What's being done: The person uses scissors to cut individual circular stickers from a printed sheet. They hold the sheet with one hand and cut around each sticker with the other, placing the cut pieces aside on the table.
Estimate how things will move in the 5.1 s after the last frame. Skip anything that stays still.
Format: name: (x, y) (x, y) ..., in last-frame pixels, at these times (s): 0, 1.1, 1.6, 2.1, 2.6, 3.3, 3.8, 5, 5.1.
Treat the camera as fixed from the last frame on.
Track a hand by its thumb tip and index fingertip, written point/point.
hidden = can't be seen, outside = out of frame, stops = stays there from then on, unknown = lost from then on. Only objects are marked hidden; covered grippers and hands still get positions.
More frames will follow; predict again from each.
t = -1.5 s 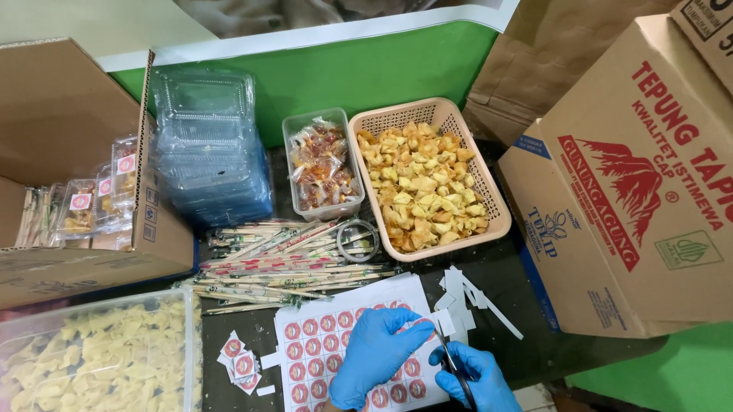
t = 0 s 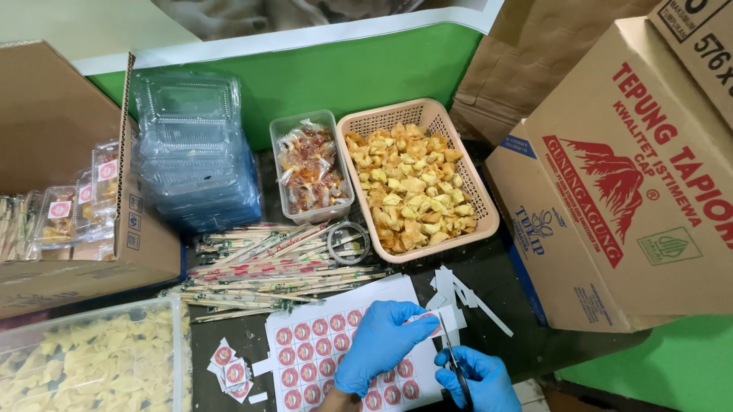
black-handled scissors: (455, 364) (452, 326) (483, 302) (424, 320) (425, 338) (399, 371) (400, 372) (401, 357) (399, 351)
strip of red round stickers: (424, 322) (422, 335) (394, 327) (381, 340) (373, 337) (373, 336) (374, 336) (376, 327) (374, 324)
left hand: (435, 316)/(419, 339) (420, 319)/(409, 341) (348, 333)/(340, 358) (376, 358)/(350, 295) (362, 338)/(336, 367) (370, 336)/(337, 359) (371, 336)/(337, 359) (369, 324)/(359, 341) (360, 319)/(342, 336)
right hand: (439, 369)/(436, 364) (424, 329)/(433, 314) (451, 304)/(467, 289) (397, 333)/(404, 313) (406, 339)/(402, 325) (383, 380)/(377, 370) (387, 381)/(381, 372) (387, 347)/(390, 363) (395, 341)/(382, 354)

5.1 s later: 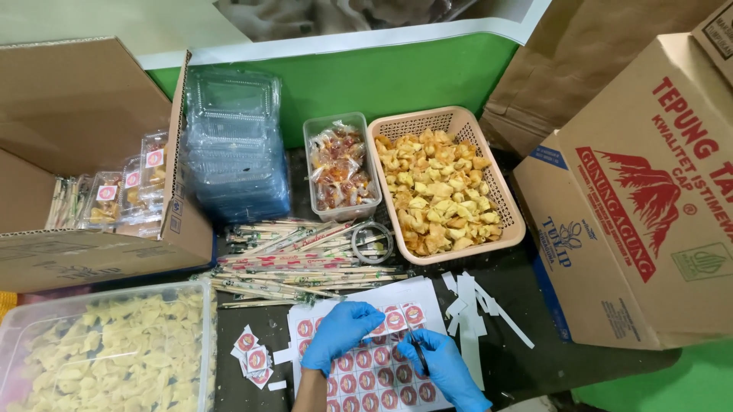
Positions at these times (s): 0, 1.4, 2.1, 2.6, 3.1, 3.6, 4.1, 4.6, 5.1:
left hand: (382, 315)/(365, 330) (384, 298)/(369, 319) (385, 297)/(373, 318) (385, 296)/(377, 317) (386, 297)/(376, 318) (387, 297)/(375, 319) (395, 304)/(385, 326) (383, 316)/(382, 330) (374, 312)/(374, 324)
right hand: (415, 340)/(401, 351) (405, 337)/(398, 350) (405, 340)/(395, 347) (403, 341)/(393, 346) (402, 343)/(392, 345) (402, 345)/(397, 351) (411, 339)/(407, 354) (405, 339)/(402, 348) (419, 337)/(417, 361)

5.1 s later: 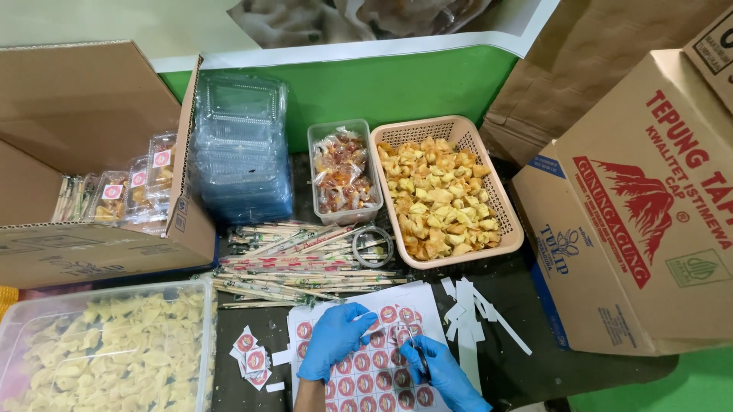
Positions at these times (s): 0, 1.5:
left hand: (374, 314)/(374, 325) (392, 312)/(394, 328)
right hand: (418, 340)/(416, 363) (399, 353)/(394, 354)

